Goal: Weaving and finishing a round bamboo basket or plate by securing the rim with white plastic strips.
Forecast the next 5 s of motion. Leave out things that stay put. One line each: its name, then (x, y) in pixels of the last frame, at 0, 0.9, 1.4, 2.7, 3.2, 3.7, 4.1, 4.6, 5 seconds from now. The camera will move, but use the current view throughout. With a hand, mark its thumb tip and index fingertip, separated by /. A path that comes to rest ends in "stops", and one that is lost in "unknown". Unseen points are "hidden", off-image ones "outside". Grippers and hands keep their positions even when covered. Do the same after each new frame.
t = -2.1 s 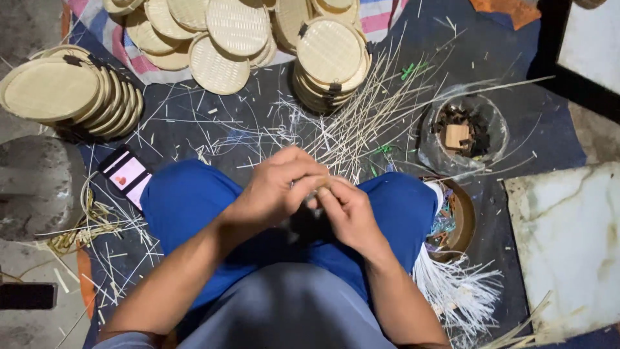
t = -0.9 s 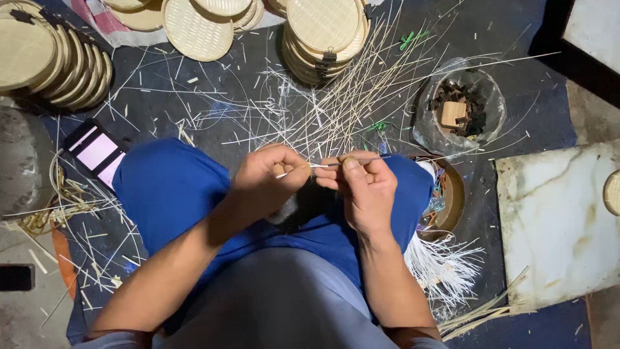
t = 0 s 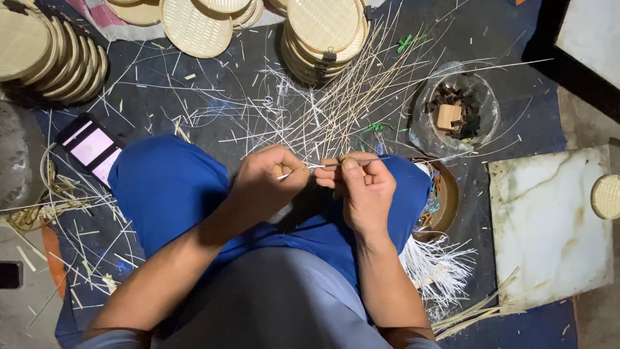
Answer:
round woven bamboo tray with binder clip: (324, 19) (324, 19) (324, 19) (324, 19) (324, 19) (324, 19) (324, 19) (322, 6) outside
white plastic strip: (304, 168) (304, 171) (310, 171) hidden (356, 148) (394, 131) (366, 149) (359, 174) (368, 179)
left hand: (303, 171)/(296, 173) (308, 170)/(304, 171) (314, 176)/(310, 172) (350, 169)/(349, 156) (428, 175)/(426, 165) (360, 166)/(358, 160) (332, 74)/(331, 76) (290, 15)/(275, 14) (271, 12)/(269, 10)
right hand: (349, 161)/(344, 157) (343, 162)/(336, 159) (340, 166)/(333, 164) (331, 181)/(327, 179) (351, 161)/(352, 145) (383, 152)/(378, 139) (365, 172)/(355, 173) (351, 203)/(347, 203) (361, 195)/(353, 197)

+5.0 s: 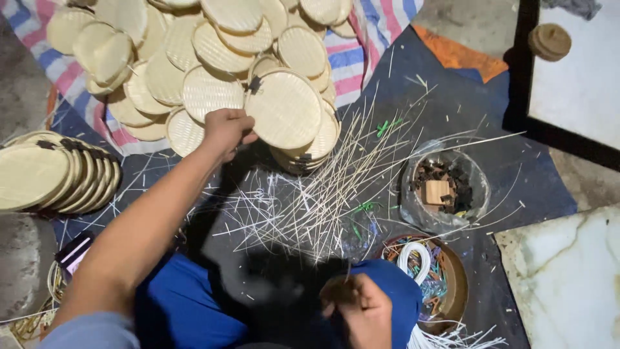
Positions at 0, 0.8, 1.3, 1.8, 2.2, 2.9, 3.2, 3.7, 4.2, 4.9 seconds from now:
round woven bamboo tray with binder clip: (284, 110) (266, 344) (266, 346) (262, 348) outside outside outside outside (273, 347) (291, 346)
white plastic strip: (349, 269) (323, 255) (318, 256) (331, 252) (306, 252) (301, 255) (299, 257) (296, 259) (322, 217) (315, 217)
small metal awl: hidden (314, 297) (312, 298) (319, 292) hidden hidden hidden hidden (321, 262) (314, 255)
left hand: (252, 124)/(251, 121) (245, 289)/(270, 265) (273, 274)/(278, 271) (249, 291)/(255, 279) (257, 288)/(265, 278) (261, 295)/(266, 282) (266, 301)/(269, 290) (274, 280)/(277, 279) (283, 277)/(287, 274) (296, 281)/(302, 279)
right hand: (342, 288)/(336, 290) (323, 277)/(319, 280) (319, 279)/(316, 284) (325, 270)/(322, 275) (311, 282)/(307, 266) (301, 295)/(300, 279) (313, 299)/(300, 277) (309, 303)/(293, 282) (323, 232)/(325, 233) (313, 225)/(318, 229)

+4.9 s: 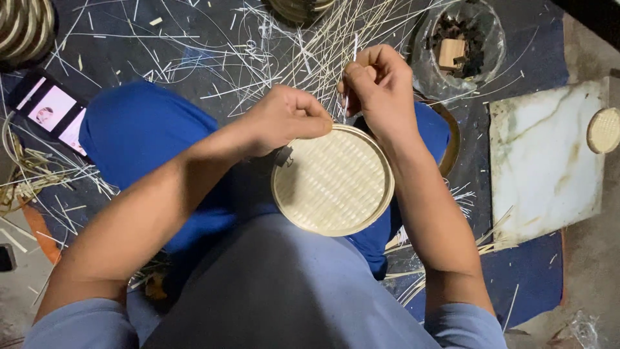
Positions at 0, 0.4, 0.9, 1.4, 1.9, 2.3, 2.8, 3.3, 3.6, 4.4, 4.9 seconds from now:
round woven bamboo tray with binder clip: (332, 180) (333, 179) (330, 180) (328, 179) (315, 149) (319, 148) (294, 88) (267, 42) (353, 130) (347, 154) (336, 152)
white plastic strip: (355, 50) (354, 51) (335, 78) (325, 88) (304, 96) (305, 95) (365, 156) (384, 147) (367, 247) (370, 260) (390, 222)
small metal awl: (347, 99) (343, 96) (333, 116) (329, 131) hidden hidden hidden hidden (465, 146) (401, 146) (379, 149)
left hand: (328, 127)/(329, 127) (327, 124)/(329, 124) (327, 128)/(329, 130) (323, 127)/(321, 95) (299, 104)/(293, 71) (300, 107)/(291, 78) (255, 26)/(253, 12) outside (335, 139)/(354, 108) (354, 165)/(375, 132) (355, 165)/(372, 136)
right hand: (351, 61)/(356, 67) (345, 63)/(351, 70) (328, 84)/(342, 88) (329, 98)/(333, 110) (315, 129)/(324, 130) (315, 142)/(319, 142) (418, 277)/(416, 277) (563, 301)/(557, 297) (486, 146)/(490, 141) (424, 144)/(429, 134) (383, 156)/(389, 140)

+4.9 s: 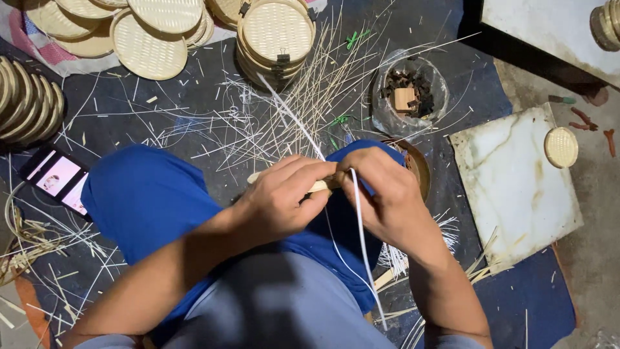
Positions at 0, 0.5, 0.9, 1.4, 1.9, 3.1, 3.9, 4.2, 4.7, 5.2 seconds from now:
round woven bamboo tray with binder clip: (308, 184) (318, 166) (325, 165) (332, 163) (326, 166) (274, 157) (327, 226) (333, 226) (334, 218) (314, 212)
white plastic strip: (360, 233) (330, 238) (331, 231) (330, 217) (335, 214) (268, 152) (327, 198) (328, 201) (322, 202) (293, 178)
small metal awl: (339, 175) (332, 163) (322, 162) hidden hidden hidden hidden hidden hidden hidden
left hand: (326, 192)/(332, 167) (308, 169)/(305, 136) (306, 158)/(306, 125) (311, 168)/(313, 138) (306, 160)/(307, 138) (237, 118)/(232, 102) (323, 198)/(326, 182) (324, 210)/(331, 196) (316, 195)/(318, 187) (288, 188)/(288, 182)
right hand: (343, 181)/(344, 168) (350, 173)/(349, 162) (345, 173)/(331, 160) (323, 179)/(319, 170) (329, 182)/(327, 175) (297, 194)/(299, 181) (349, 191)/(339, 186) (345, 195)/(334, 195) (341, 194)/(331, 191) (349, 114)/(352, 122)

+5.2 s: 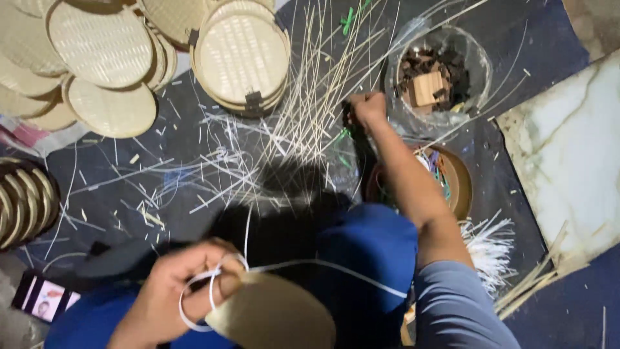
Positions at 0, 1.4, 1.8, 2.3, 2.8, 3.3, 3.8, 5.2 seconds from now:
round woven bamboo tray with binder clip: (271, 312) (267, 305) (261, 302) (260, 300) (252, 301) (243, 313) (253, 308) (269, 346)
white plastic strip: (244, 266) (243, 262) (237, 261) (237, 260) (231, 259) (226, 257) (227, 246) (278, 278)
long thin bamboo strip: hidden (404, 28) (404, 28) (394, 32) (397, 30) (404, 30) (458, 104) (461, 289)
left hand: (236, 286)/(238, 273) (234, 281)/(237, 270) (227, 280)/(229, 263) (226, 279)/(229, 265) (222, 278)/(226, 264) (211, 271)/(218, 253) (220, 256)/(225, 249) (261, 283)/(269, 277)
right hand: (349, 95)/(353, 105) (351, 102)/(349, 110) (322, 121)/(331, 122) (322, 122)/(326, 128) (328, 129)/(328, 135) (341, 140)/(343, 145) (387, 131)/(391, 135) (385, 254)/(363, 256)

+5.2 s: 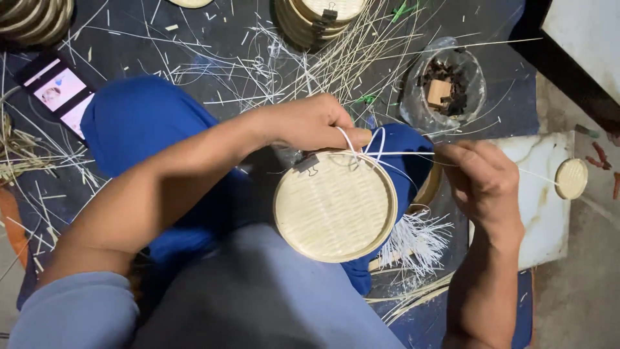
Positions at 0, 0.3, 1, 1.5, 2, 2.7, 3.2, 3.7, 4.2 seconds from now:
round woven bamboo tray with binder clip: (335, 206) (337, 208) (339, 205) (338, 207) (348, 209) (345, 212) (345, 209) (349, 208) (333, 195)
white plastic strip: (373, 147) (375, 155) (376, 151) (367, 155) (375, 160) (374, 162) (378, 161) (377, 161) (361, 160)
long thin bamboo strip: (513, 168) (521, 158) (502, 148) (514, 263) (524, 248) (517, 251) (516, 272) (519, 268) (523, 263)
left hand: (368, 141)/(350, 154) (373, 146)/(349, 161) (362, 160)/(363, 156) (357, 164)/(352, 159) (366, 168)/(361, 164) (364, 169)/(362, 167) (370, 166)/(361, 165) (369, 168)/(359, 165) (345, 158)/(343, 159)
right hand: (446, 159)/(441, 148) (436, 156)/(429, 144) (406, 156)/(402, 143) (381, 171)/(384, 163) (385, 174)/(385, 165) (389, 188)/(387, 172) (385, 173)/(384, 169) (384, 173)/(388, 167) (364, 198)/(369, 189)

